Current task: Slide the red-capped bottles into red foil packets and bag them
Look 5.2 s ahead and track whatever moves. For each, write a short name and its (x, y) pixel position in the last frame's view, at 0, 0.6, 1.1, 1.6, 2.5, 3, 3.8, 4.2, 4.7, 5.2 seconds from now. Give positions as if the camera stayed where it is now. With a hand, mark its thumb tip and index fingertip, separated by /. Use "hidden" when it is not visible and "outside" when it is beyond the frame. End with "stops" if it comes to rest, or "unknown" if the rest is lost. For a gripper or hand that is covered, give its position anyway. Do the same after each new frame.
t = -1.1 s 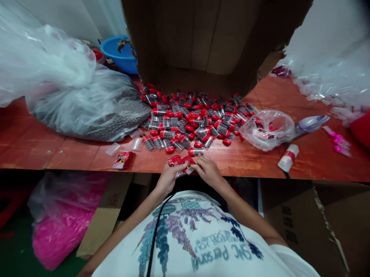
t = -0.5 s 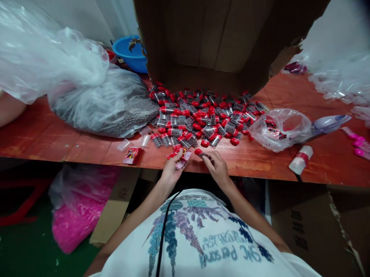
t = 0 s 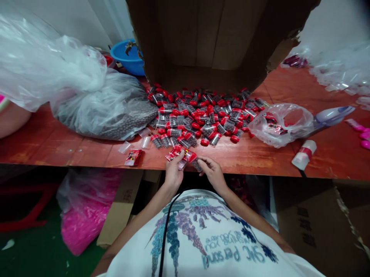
stack of red foil packets: (176, 156) (182, 153) (185, 152) (190, 156) (186, 154) (179, 155) (179, 155) (177, 153) stops
red-capped bottle: (195, 162) (196, 159) (200, 159) (204, 160) (231, 155) stops
red-capped bottle: hidden hidden hidden hidden hidden (207, 135) (201, 156) (200, 156) (199, 160) (197, 161)
left hand: (185, 152)/(182, 150) (195, 158)/(190, 155) (198, 159)/(194, 154) (203, 162)/(199, 157) (195, 154)/(193, 149) (185, 151)/(184, 149) (185, 150)/(183, 148) (186, 149)/(181, 146) (184, 148)/(181, 147) (188, 151)/(183, 147)
right hand: (200, 162)/(197, 158) (202, 163)/(199, 158) (200, 166)/(199, 153) (202, 165)/(202, 160) (201, 155)/(195, 147) (212, 133)/(204, 131) (200, 161)/(201, 158) (202, 159)/(202, 155) (200, 163)/(200, 158) (199, 164)/(198, 159)

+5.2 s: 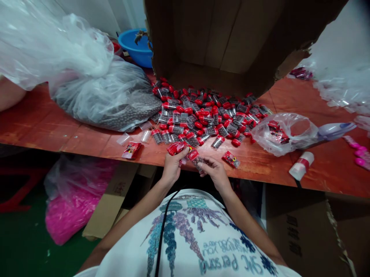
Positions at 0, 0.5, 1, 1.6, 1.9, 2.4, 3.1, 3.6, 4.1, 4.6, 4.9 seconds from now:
stack of red foil packets: (177, 149) (184, 150) (185, 149) (189, 152) (185, 151) (193, 156) (190, 157) (181, 155) stops
red-capped bottle: (197, 161) (198, 162) (202, 160) (205, 159) (205, 160) (209, 161) (225, 159) stops
red-capped bottle: hidden (219, 141) (219, 141) (219, 141) (219, 141) (219, 141) (219, 141) (215, 139) (203, 158) (202, 159) (201, 160)
left hand: (190, 149)/(185, 145) (199, 159)/(194, 156) (198, 156)/(193, 152) (200, 159)/(196, 157) (198, 158)/(194, 155) (204, 161)/(201, 158) (200, 156)/(195, 153) (187, 149)/(185, 148) (188, 148)/(186, 146) stops
right hand: (200, 164)/(198, 158) (201, 165)/(199, 158) (201, 166)/(200, 155) (203, 163)/(204, 153) (202, 168)/(202, 153) (210, 166)/(208, 158) (205, 158)/(200, 150) (212, 143)/(215, 134) (201, 163)/(200, 148) (200, 164)/(199, 150) (200, 166)/(197, 151)

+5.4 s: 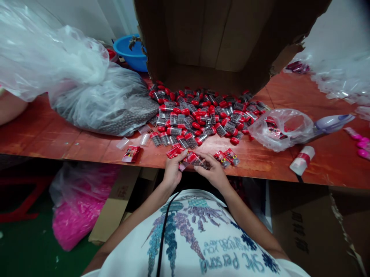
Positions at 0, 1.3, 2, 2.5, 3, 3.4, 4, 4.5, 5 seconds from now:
stack of red foil packets: (176, 155) (181, 152) (187, 158) (183, 157) (180, 159) (177, 159) (177, 155) (181, 154) (186, 155)
red-capped bottle: (199, 161) (199, 162) (243, 155) stops
red-capped bottle: hidden hidden hidden hidden hidden (200, 148) (196, 162) (198, 164) (203, 163)
left hand: (188, 152)/(185, 150) (197, 160)/(193, 155) (197, 158)/(192, 153) (192, 157)/(189, 152) (186, 154)/(184, 152) (182, 151)/(180, 150) (186, 152)/(184, 150) (195, 159)/(191, 155) (198, 162)/(194, 158)
right hand: (197, 166)/(196, 152) (198, 170)/(198, 153) (243, 156)/(244, 150) (196, 159)/(191, 148) (201, 149)/(194, 143) (203, 148)/(201, 146) (199, 163)/(194, 158) (200, 163)/(200, 158) (199, 168)/(200, 154)

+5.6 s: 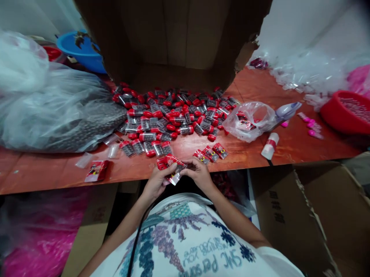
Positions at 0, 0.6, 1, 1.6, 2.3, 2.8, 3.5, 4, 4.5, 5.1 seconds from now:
stack of red foil packets: (168, 165) (172, 165) (170, 161) (167, 161) (160, 162) (154, 162) (155, 160) (158, 161) (160, 164) (165, 166)
red-capped bottle: (179, 165) (217, 156) (206, 153) hidden hidden hidden hidden hidden hidden hidden
red-capped bottle: hidden hidden hidden (196, 155) (190, 155) (176, 170) (178, 167) (182, 167) stops
left hand: (179, 166)/(178, 164) (180, 166)/(178, 162) (179, 161)/(174, 158) (175, 160)/(171, 157) (166, 156)/(162, 155) (166, 160)/(163, 156) (172, 165)/(168, 159) (174, 165)/(170, 161) (174, 167)/(171, 163) (178, 169)/(173, 167)
right hand: (181, 171)/(182, 163) (209, 159)/(212, 154) (203, 152)/(198, 146) (198, 150)/(189, 144) (192, 154)/(187, 147) (176, 168)/(171, 159) (177, 174)/(174, 161) (180, 171)/(179, 164) (181, 172)/(180, 164) (181, 175)/(179, 163)

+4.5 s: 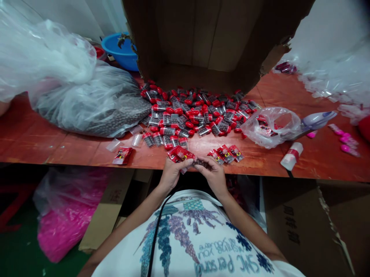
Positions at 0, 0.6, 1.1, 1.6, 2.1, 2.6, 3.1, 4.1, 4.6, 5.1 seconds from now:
stack of red foil packets: (179, 155) (183, 158) (194, 155) (237, 165) (229, 171) (192, 169) (202, 155) (181, 149) (183, 157) (182, 156)
red-capped bottle: (225, 155) (225, 155) (227, 152) (255, 172) hidden hidden hidden hidden hidden hidden
red-capped bottle: (216, 157) (216, 157) (217, 154) (247, 172) hidden hidden hidden hidden hidden hidden
red-capped bottle: (235, 153) (235, 153) (232, 150) (256, 177) hidden hidden hidden hidden hidden hidden
red-capped bottle: (202, 163) (199, 162) (204, 160) (240, 173) hidden hidden hidden hidden hidden hidden
red-capped bottle: hidden hidden hidden hidden hidden (239, 131) (221, 160) (197, 159) (194, 159) (194, 161)
left hand: (192, 160)/(188, 156) (196, 163)/(191, 161) (206, 159)/(203, 155) (247, 176)/(243, 168) (239, 168)/(237, 167) (199, 169)/(199, 162) (213, 162)/(210, 154) (196, 159)/(193, 152) (190, 152)/(194, 158) (192, 156)/(194, 157)
right hand: (197, 166)/(197, 159) (197, 169)/(196, 157) (215, 158)/(220, 146) (248, 180)/(251, 165) (259, 159)/(254, 153) (244, 133)/(238, 128) (229, 156)/(226, 150) (194, 173)/(196, 148) (191, 171)/(194, 149) (192, 171)/(193, 152)

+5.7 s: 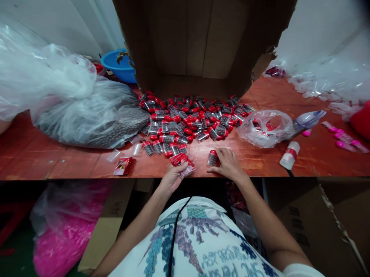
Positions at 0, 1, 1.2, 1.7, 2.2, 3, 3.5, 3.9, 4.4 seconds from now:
stack of red foil packets: (182, 163) (187, 162) (180, 158) (181, 156) (181, 155) (186, 153) (183, 153) (187, 153) (187, 153)
red-capped bottle: (213, 158) (213, 154) (213, 157) (201, 162) (201, 160) (204, 164) (201, 168) (207, 163) (207, 164)
left hand: (189, 164)/(188, 156) (194, 160)/(192, 158) (188, 153)/(185, 151) (186, 152)/(185, 151) (193, 154)/(189, 152) (200, 163)/(193, 157) (198, 157)/(192, 151) stops
right hand: (209, 169)/(214, 149) (204, 162)/(199, 155) (209, 159)/(214, 151) (201, 166)/(202, 153) (200, 165)/(201, 154) (199, 170)/(200, 161) (199, 171)/(197, 164) (204, 167)/(202, 155) (203, 170)/(201, 155)

